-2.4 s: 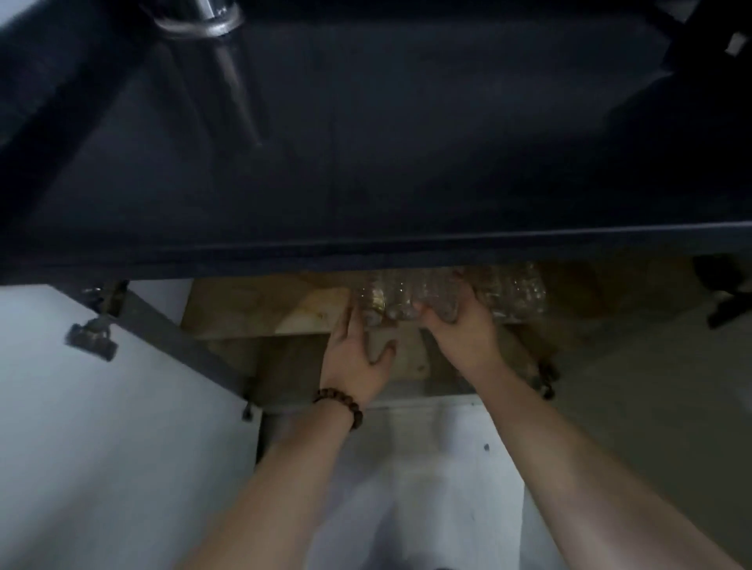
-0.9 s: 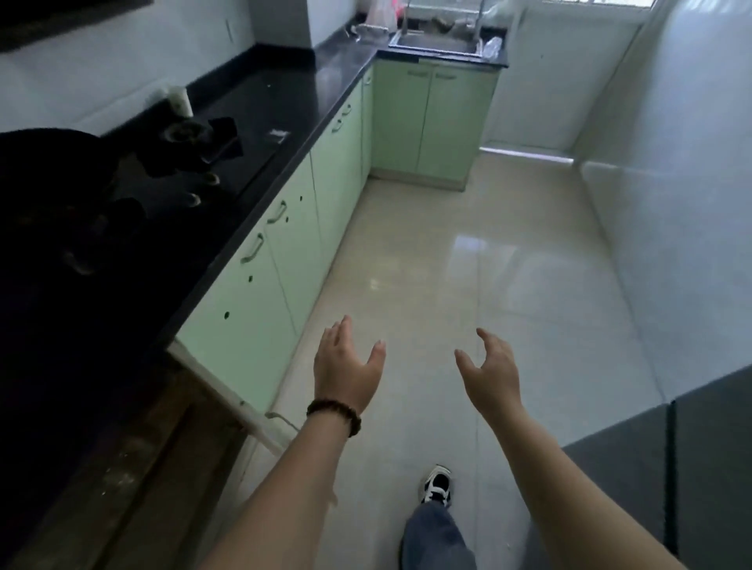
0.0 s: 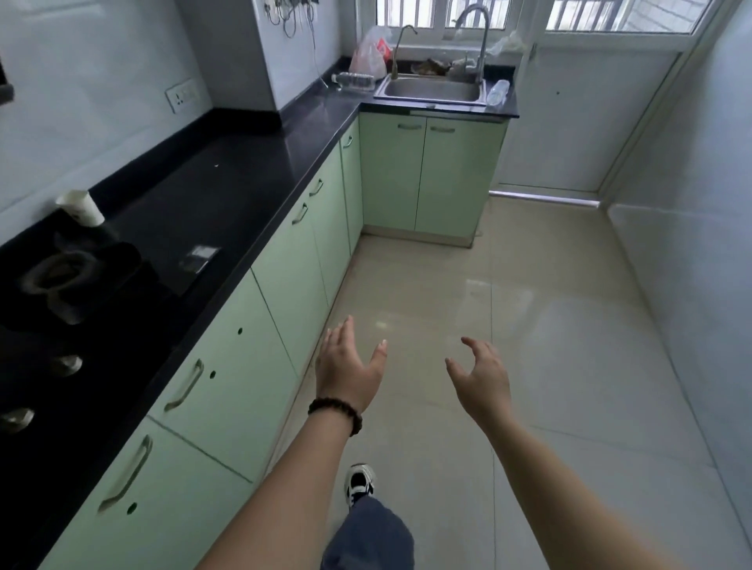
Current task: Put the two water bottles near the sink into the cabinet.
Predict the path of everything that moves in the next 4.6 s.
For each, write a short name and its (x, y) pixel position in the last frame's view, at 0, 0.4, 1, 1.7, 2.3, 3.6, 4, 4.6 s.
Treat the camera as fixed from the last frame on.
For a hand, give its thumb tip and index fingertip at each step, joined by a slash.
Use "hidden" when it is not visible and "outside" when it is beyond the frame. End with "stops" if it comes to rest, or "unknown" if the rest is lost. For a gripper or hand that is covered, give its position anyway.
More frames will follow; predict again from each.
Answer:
clear water bottle with white cap: (498, 93) (498, 93) (498, 93) (498, 93) (498, 89) (439, 84) (413, 85) (397, 83)
left hand: (381, 341)/(347, 316) (369, 208)/(345, 195) (414, 142)/(396, 136) (445, 88)/(431, 85) (456, 78)/(445, 76) (398, 68)/(383, 67) (367, 69)/(342, 72) (367, 82)/(346, 78)
right hand: (449, 358)/(462, 339) (424, 227)/(437, 219) (455, 157)/(465, 155) (479, 101)/(486, 100) (487, 79)/(504, 78) (432, 70)/(443, 68) (405, 73)/(415, 67) (389, 72)/(398, 66)

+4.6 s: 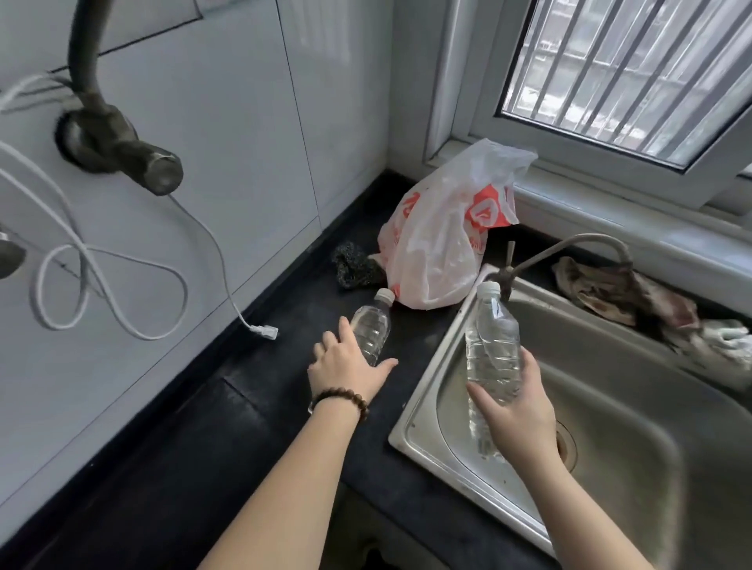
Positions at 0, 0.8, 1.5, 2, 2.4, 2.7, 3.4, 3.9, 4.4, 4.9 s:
clear water bottle with white cap: (492, 367) (505, 436) outside hidden hidden hidden hidden hidden hidden hidden
clear water bottle with white cap: (367, 335) (382, 496) hidden hidden hidden hidden hidden hidden hidden hidden
left hand: (394, 358)/(338, 317) (429, 507)/(368, 497) unknown
right hand: (468, 384)/(511, 348) (495, 490)/(529, 411) outside unknown

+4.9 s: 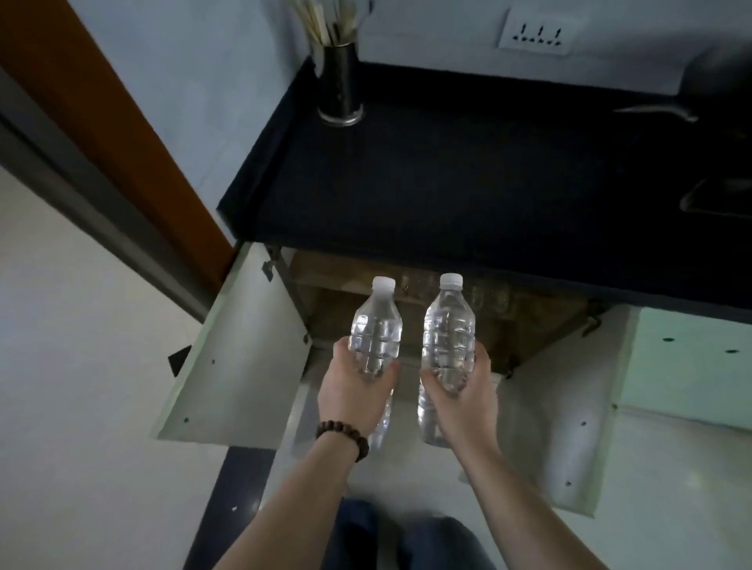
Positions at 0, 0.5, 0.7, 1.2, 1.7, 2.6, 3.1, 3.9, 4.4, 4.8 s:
clear water bottle with white cap: (448, 358) (448, 352) (456, 333) (467, 269) (464, 267) (474, 277) (503, 280) (506, 286) (533, 287) (523, 294)
clear water bottle with white cap: (375, 358) (381, 339) (391, 320) (376, 276) (385, 261) (379, 271) stops
clear water bottle with green cap: hidden hidden (435, 285) (435, 285) (435, 285) (435, 285) (468, 286) (471, 288) (496, 289) (489, 281)
clear water bottle with white cap: hidden hidden hidden (420, 278) (420, 278) (431, 268) (452, 265) (453, 267) (453, 267) (469, 278)
left hand: (398, 359)/(367, 345) (398, 341)/(378, 330) (405, 324)/(388, 313) (391, 271)/(375, 268) (401, 265)/(393, 250) (447, 304)/(440, 274) (474, 304)/(475, 282) (478, 295)/(474, 264) (501, 299)/(500, 269) (493, 305)/(482, 260)
right hand: (423, 371)/(461, 339) (432, 358)/(462, 339) (440, 338)/(465, 322) (449, 273)/(470, 266) (457, 257)/(474, 259) (463, 304)/(492, 285) (500, 307)/(524, 291) (504, 301)/(519, 284) (529, 301)/(556, 292) (474, 286)/(484, 267)

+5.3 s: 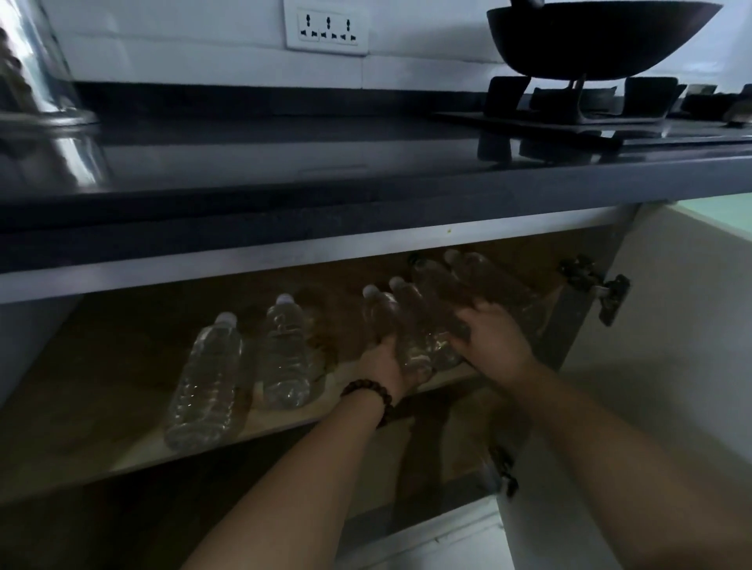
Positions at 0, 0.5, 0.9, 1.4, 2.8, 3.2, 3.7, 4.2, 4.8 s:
clear water bottle with white cap: (206, 383) (206, 383) (206, 383) (206, 383) (351, 330) (349, 326) stops
clear water bottle with white cap: (287, 353) (280, 338) (390, 300) (426, 312) (415, 302) stops
left hand: (429, 373)/(399, 330) (315, 370)/(310, 350) (428, 327)/(402, 295) (435, 342)/(406, 279) (422, 382)/(380, 329) (413, 381)/(380, 339) (401, 379)/(378, 342) (404, 375)/(381, 324) (403, 375)/(377, 326)
right hand: (445, 334)/(444, 307) (442, 329)/(442, 300) (448, 314)/(445, 291) (457, 317)/(454, 286) (410, 337)/(420, 292) (451, 336)/(509, 291) (382, 415)/(435, 352) (406, 387)/(444, 329) (438, 379)/(480, 339)

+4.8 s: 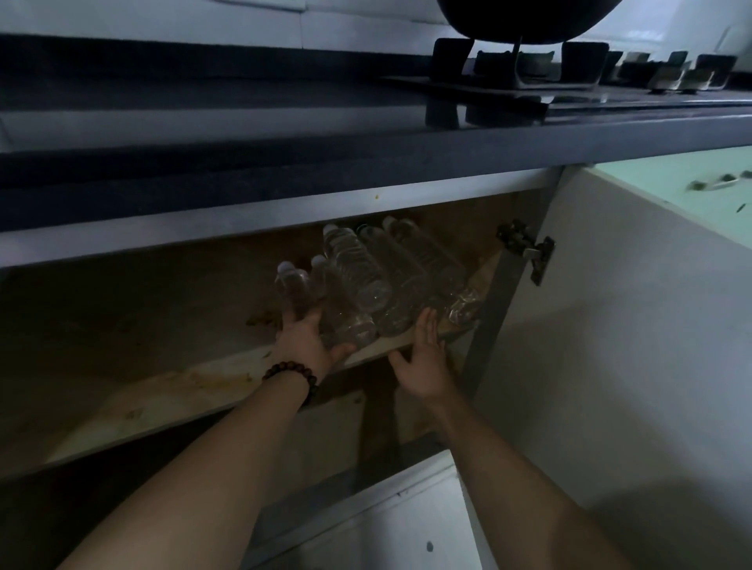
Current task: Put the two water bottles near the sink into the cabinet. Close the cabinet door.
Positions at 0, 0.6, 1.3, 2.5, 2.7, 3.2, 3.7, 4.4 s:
clear water bottle with white cap: (428, 256) (428, 256) (419, 249) (412, 250) (412, 250) hidden hidden hidden
clear water bottle with white cap: (298, 296) (298, 295) (298, 296) (288, 296) (278, 287) hidden hidden hidden
left hand: (354, 345)/(326, 299) (353, 344)/(327, 299) (352, 343)/(326, 302) (353, 341)/(313, 277) (346, 338)/(308, 289) (159, 352)/(122, 287) unknown
right hand: (387, 346)/(427, 306) (411, 336)/(450, 297) (417, 313)/(427, 263) (362, 313)/(353, 269) (359, 325)/(356, 270) (356, 344)/(359, 232) unknown

